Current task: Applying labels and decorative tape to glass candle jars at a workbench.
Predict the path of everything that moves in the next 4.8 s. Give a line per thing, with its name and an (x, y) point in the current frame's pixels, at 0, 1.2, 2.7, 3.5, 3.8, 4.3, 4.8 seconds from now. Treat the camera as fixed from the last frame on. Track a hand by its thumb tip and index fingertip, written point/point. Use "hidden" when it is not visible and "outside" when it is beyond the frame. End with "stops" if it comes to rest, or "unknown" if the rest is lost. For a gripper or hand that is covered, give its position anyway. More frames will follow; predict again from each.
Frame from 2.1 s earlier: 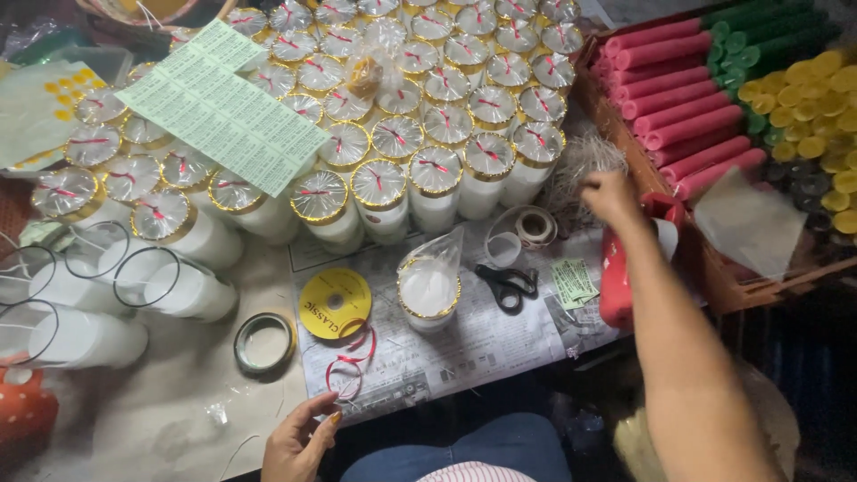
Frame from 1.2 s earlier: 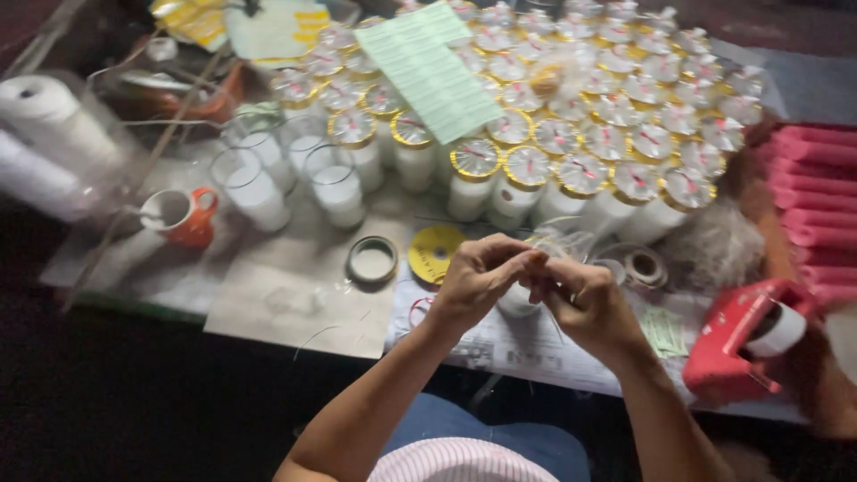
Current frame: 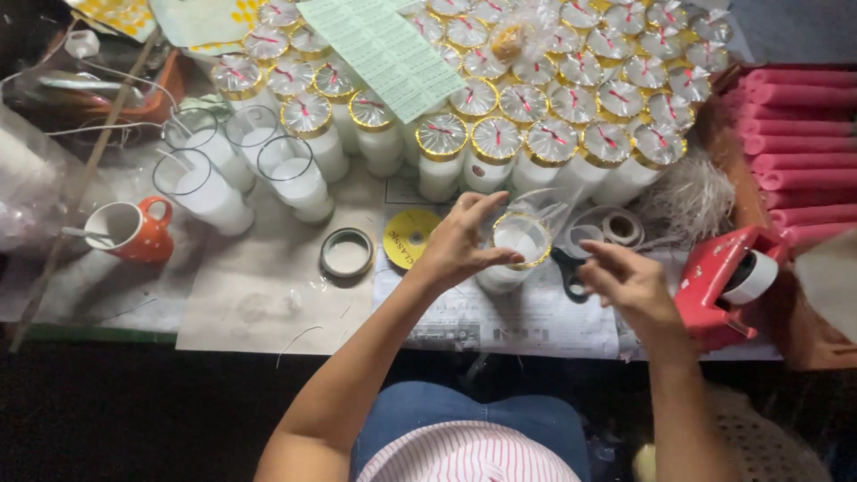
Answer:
cellophane-wrapped candle jar with gold rim: (513, 253) (513, 263) (518, 263) (516, 257) (518, 262) (638, 306) (550, 332)
short piece of white string: hidden hidden (544, 223) (544, 228) (543, 258) hidden hidden
left hand: (522, 262)/(505, 195) (541, 246)/(549, 200) (538, 231)/(533, 247) (535, 229)/(529, 240) (538, 228)/(531, 239) (692, 283)/(699, 297) (595, 312)/(597, 316)
right hand: (583, 268)/(583, 246) (508, 230)/(510, 237) (562, 219)/(551, 222) (558, 229)/(550, 230) (551, 267)/(545, 270) (547, 279)/(557, 295) (584, 273)/(570, 260)

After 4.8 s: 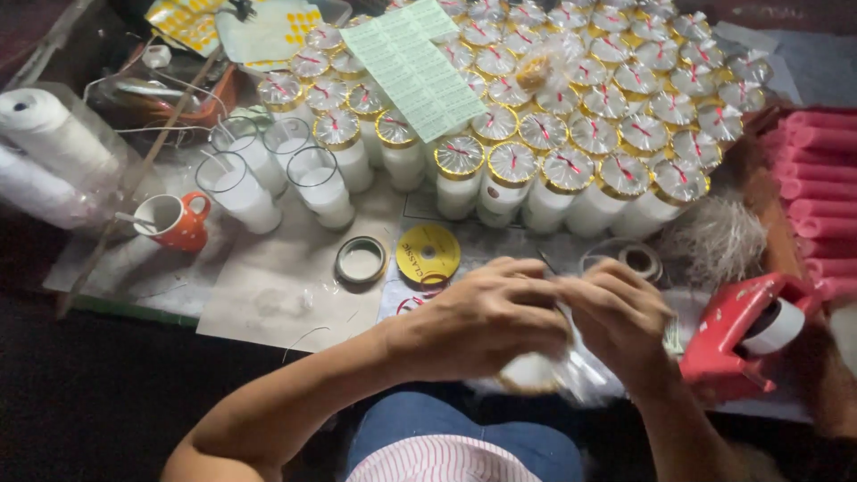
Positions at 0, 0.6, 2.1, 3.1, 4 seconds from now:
cellophane-wrapped candle jar with gold rim: (538, 359) (515, 287) (511, 288) (514, 284) (491, 294)
short piece of white string: hidden (537, 256) (524, 291) (510, 292) hidden
left hand: (563, 338)/(568, 343) (532, 263)/(531, 270) (528, 265)/(525, 269) (514, 254)/(515, 254) (490, 264)/(489, 263)
right hand: (566, 301)/(554, 286) (548, 254)/(544, 259) (546, 295)/(531, 302) (515, 300)/(505, 308) (490, 264)/(489, 265)

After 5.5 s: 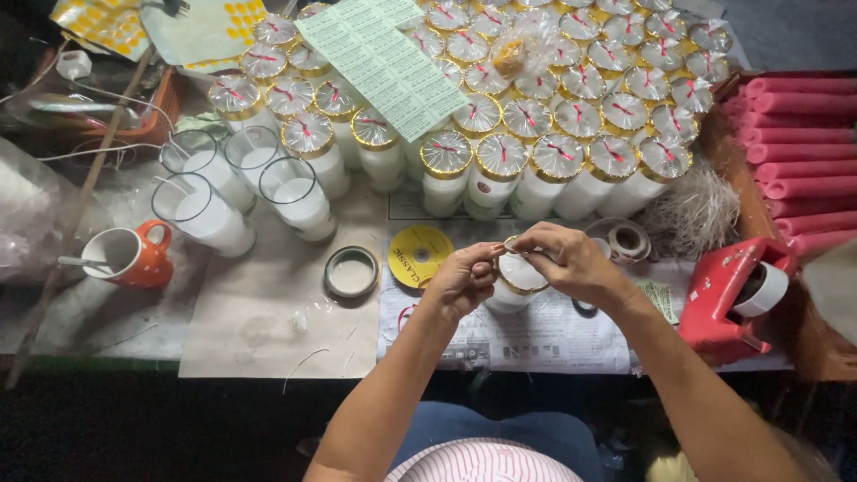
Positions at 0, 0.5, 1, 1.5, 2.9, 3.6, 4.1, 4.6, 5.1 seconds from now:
black scissors: (584, 305) (584, 305) (584, 305) (584, 305) (584, 362) (538, 305) (577, 345) (531, 299) (572, 293)
short piece of white string: (510, 249) (511, 257) (523, 247) (529, 261) (540, 225) (529, 248) (549, 216) (516, 233) hidden
left hand: (501, 248)/(505, 245) (502, 271)/(502, 272) (510, 263)/(505, 266) (516, 275)/(519, 281) (544, 232)/(531, 237) (523, 246)/(516, 254) (559, 227)/(555, 200) (523, 245)/(515, 216) (375, 341)/(387, 334)
right hand: (521, 256)/(511, 254) (527, 234)/(535, 241) (541, 211)/(544, 222) (545, 204)/(548, 216) (616, 409)/(561, 365) (558, 328)/(527, 321) (602, 390)/(555, 347) (547, 324)/(527, 328) (574, 313)/(580, 290)

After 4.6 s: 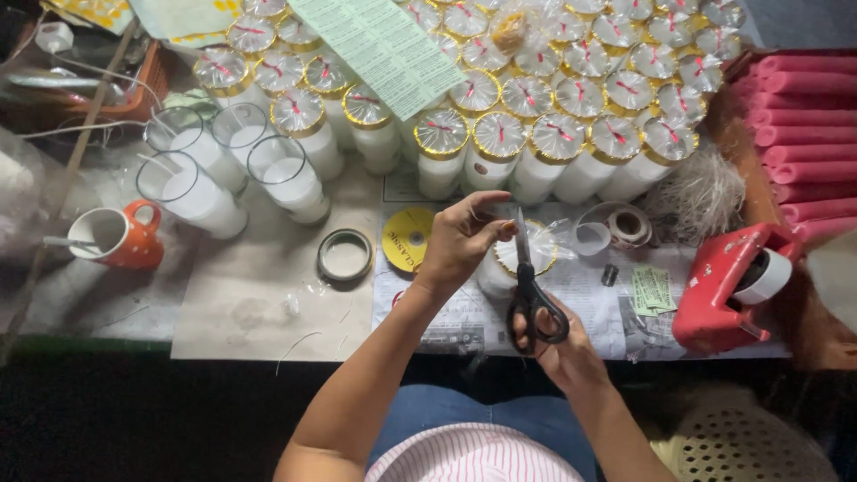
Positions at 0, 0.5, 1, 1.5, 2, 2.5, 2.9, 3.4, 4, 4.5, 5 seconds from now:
black scissors: (528, 283) (570, 277) (569, 285) stops
thin red ribbon: (399, 297) (399, 297) (453, 300) (533, 275) (541, 229) (523, 226) (526, 215) (528, 222) (535, 222) (515, 204) (527, 209)
left hand: (519, 226)/(513, 196) (369, 323)/(381, 316) (448, 316)/(450, 313) (513, 269)/(510, 265) (524, 253)/(530, 252) (522, 204)/(519, 195) (517, 227)/(511, 222) (521, 246)/(517, 233) (529, 239)/(530, 228) (521, 242)/(518, 254) (521, 270)/(517, 254)
right hand: (543, 308)/(522, 312) (572, 298)/(579, 274) (508, 345)/(501, 331) (553, 278)/(550, 280) (544, 223)/(547, 219) (528, 235)/(525, 234) (525, 229)/(524, 233) (536, 240)/(526, 232) (535, 235)/(533, 227) (526, 209)/(521, 208) (537, 207)/(535, 202)

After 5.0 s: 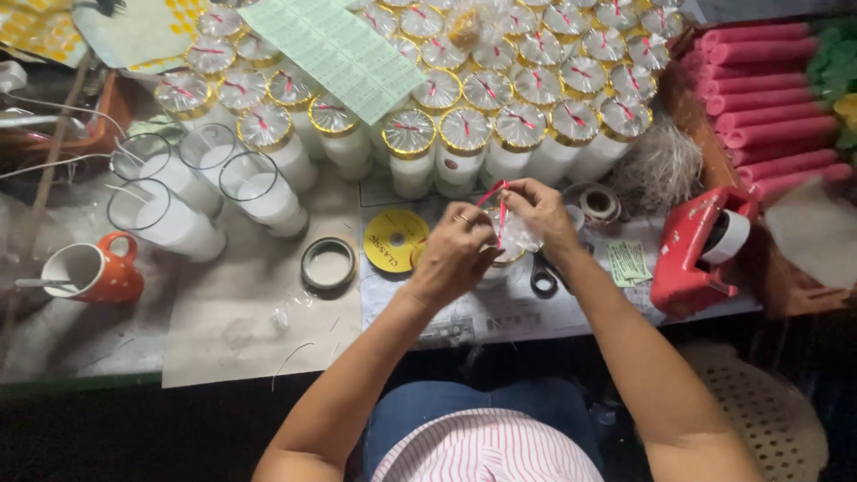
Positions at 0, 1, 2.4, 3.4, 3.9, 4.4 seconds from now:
cellophane-wrapped candle jar with gold rim: (502, 250) (502, 250) (502, 250) (487, 240) (345, 170) (356, 166)
black scissors: (544, 273) (515, 312) (548, 237) (544, 269) stops
thin red ribbon: (498, 201) (481, 234) (421, 256) stops
left hand: (497, 259)/(492, 245) (470, 227)/(462, 235) (513, 216)/(517, 207) (509, 269)/(471, 206) (379, 174)/(316, 142) (390, 175)/(320, 143)
right hand: (506, 198)/(505, 193) (531, 339)/(504, 315) (565, 267)/(553, 221) (549, 285)/(555, 272) stops

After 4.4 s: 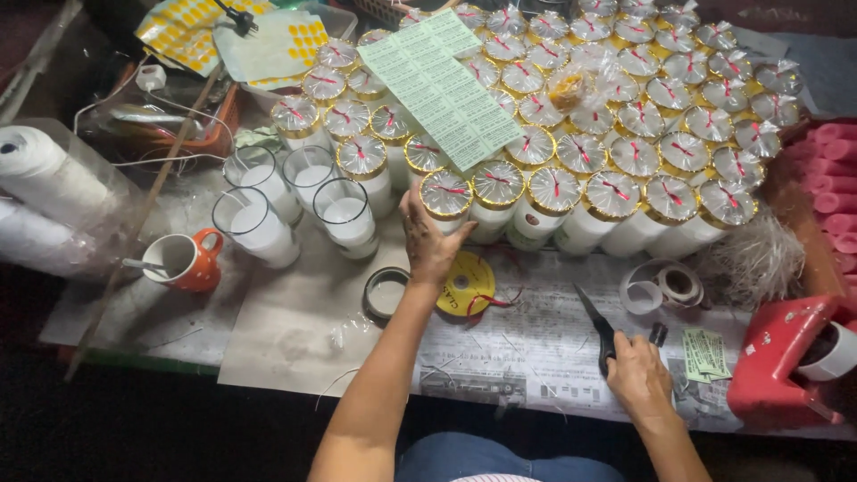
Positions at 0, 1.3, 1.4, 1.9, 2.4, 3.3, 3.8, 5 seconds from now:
open glass candle jar: (347, 217) (347, 217) (347, 217) (344, 213) (440, 282) (573, 321) stops
black scissors: (605, 332) (604, 323) (611, 331) (609, 336) (610, 335) (618, 347) (619, 344) (613, 356)
left hand: (476, 221)/(417, 181) (510, 299)/(508, 288) (477, 292)/(473, 280) (379, 224)/(312, 214) (471, 315)/(411, 256) (591, 300)/(583, 298) (606, 304)/(595, 303) (556, 464)/(561, 436)
right hand: (609, 361)/(618, 344) (612, 349)/(617, 329) (616, 357)/(621, 336) (616, 361)/(621, 336) (610, 353)/(617, 326) (636, 389)/(639, 338) (646, 386)/(639, 339) (693, 364)/(712, 358)

